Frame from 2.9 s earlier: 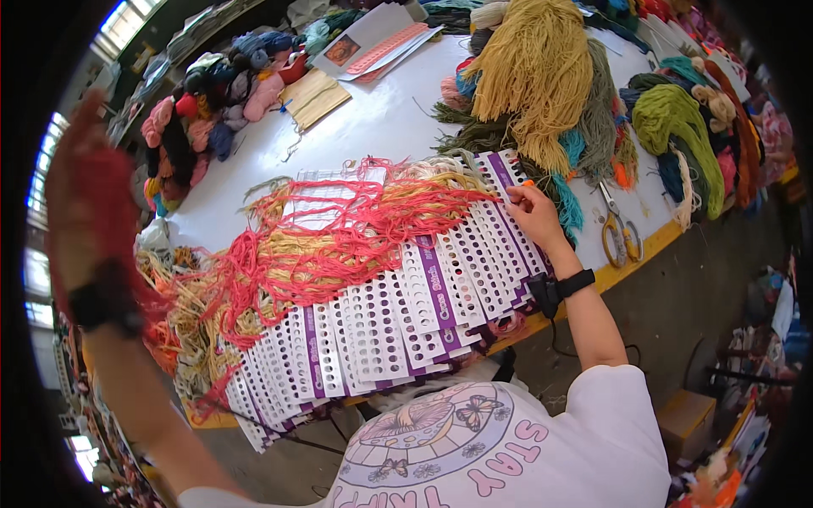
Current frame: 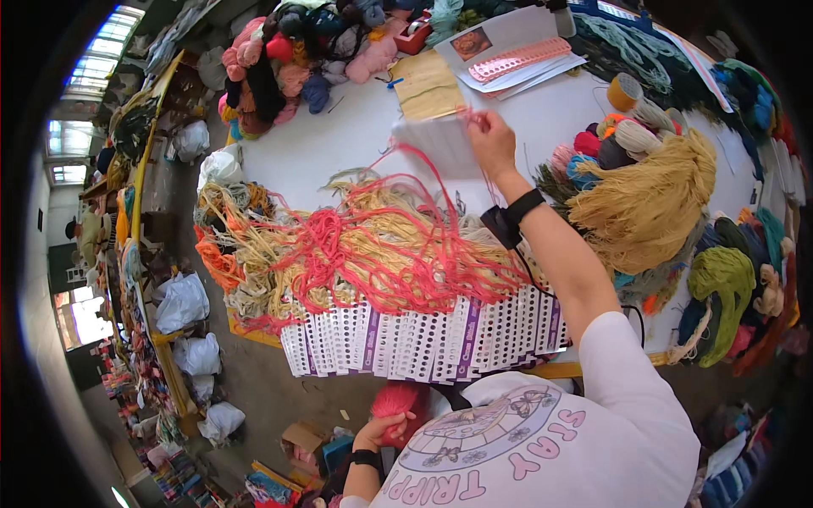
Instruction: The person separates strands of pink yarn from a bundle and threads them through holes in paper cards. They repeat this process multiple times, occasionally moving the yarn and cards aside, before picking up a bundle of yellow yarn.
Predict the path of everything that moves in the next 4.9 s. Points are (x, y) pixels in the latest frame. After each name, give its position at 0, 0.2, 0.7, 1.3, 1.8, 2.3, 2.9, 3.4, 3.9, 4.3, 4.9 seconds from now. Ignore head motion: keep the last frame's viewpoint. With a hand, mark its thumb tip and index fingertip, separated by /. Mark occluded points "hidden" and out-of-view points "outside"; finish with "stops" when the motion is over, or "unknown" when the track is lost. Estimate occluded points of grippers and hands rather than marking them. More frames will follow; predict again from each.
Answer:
pink yarn bundle: (398, 409) (412, 410) (475, 439) (527, 506) outside outside (369, 496) (393, 463) (429, 426) (424, 423) (769, 313)
white printed paper sheet: (436, 144) (496, 82) (511, 214) (510, 233) stops
left hand: (402, 414)/(413, 417) (420, 418)/(431, 419) (458, 461)/(469, 452) outside outside outside outside/(339, 465) (416, 459)/(408, 432) (417, 443)/(415, 427) (379, 461)/(391, 432) unknown
right hand: (472, 122)/(476, 121) (545, 93)/(550, 88) (564, 200)/(565, 193) (539, 500)/(513, 498) (491, 500)/(488, 493) (471, 479)/(439, 460) (396, 505)/(384, 497) (421, 461)/(380, 445) (438, 404)/(435, 376) (486, 399)/(489, 392) (721, 360)/(778, 284)

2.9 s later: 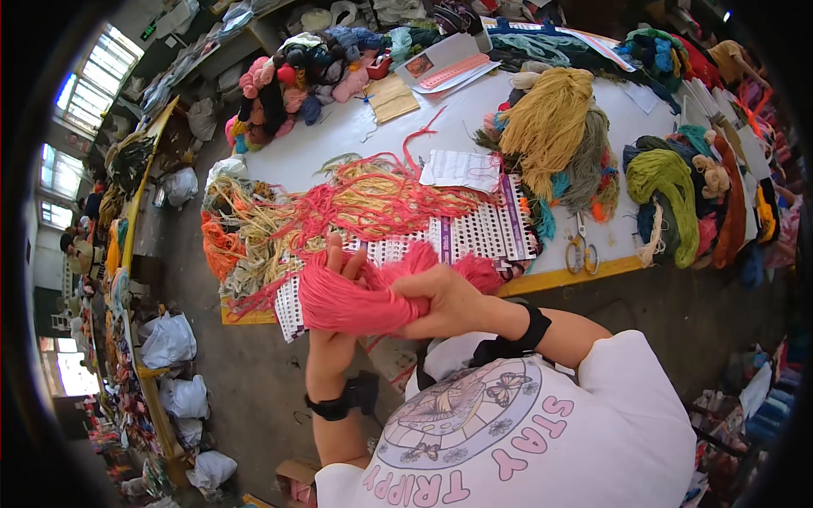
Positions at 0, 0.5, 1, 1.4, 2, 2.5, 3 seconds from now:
pink yarn bundle: (368, 298) (392, 315) (423, 274) (416, 252) (601, 61) (583, 82) (594, 105)
left hand: (376, 313)/(341, 248) (416, 315)/(404, 287) (414, 293)/(409, 277) (379, 247)/(388, 233) outside (573, 79)/(567, 61) (570, 98)/(561, 82)
right hand: (400, 328)/(385, 301) (421, 296)/(378, 264) (427, 251)/(419, 217) (469, 254)/(469, 243) (616, 120)/(621, 67) (581, 113)/(577, 97) (608, 163)/(608, 146)

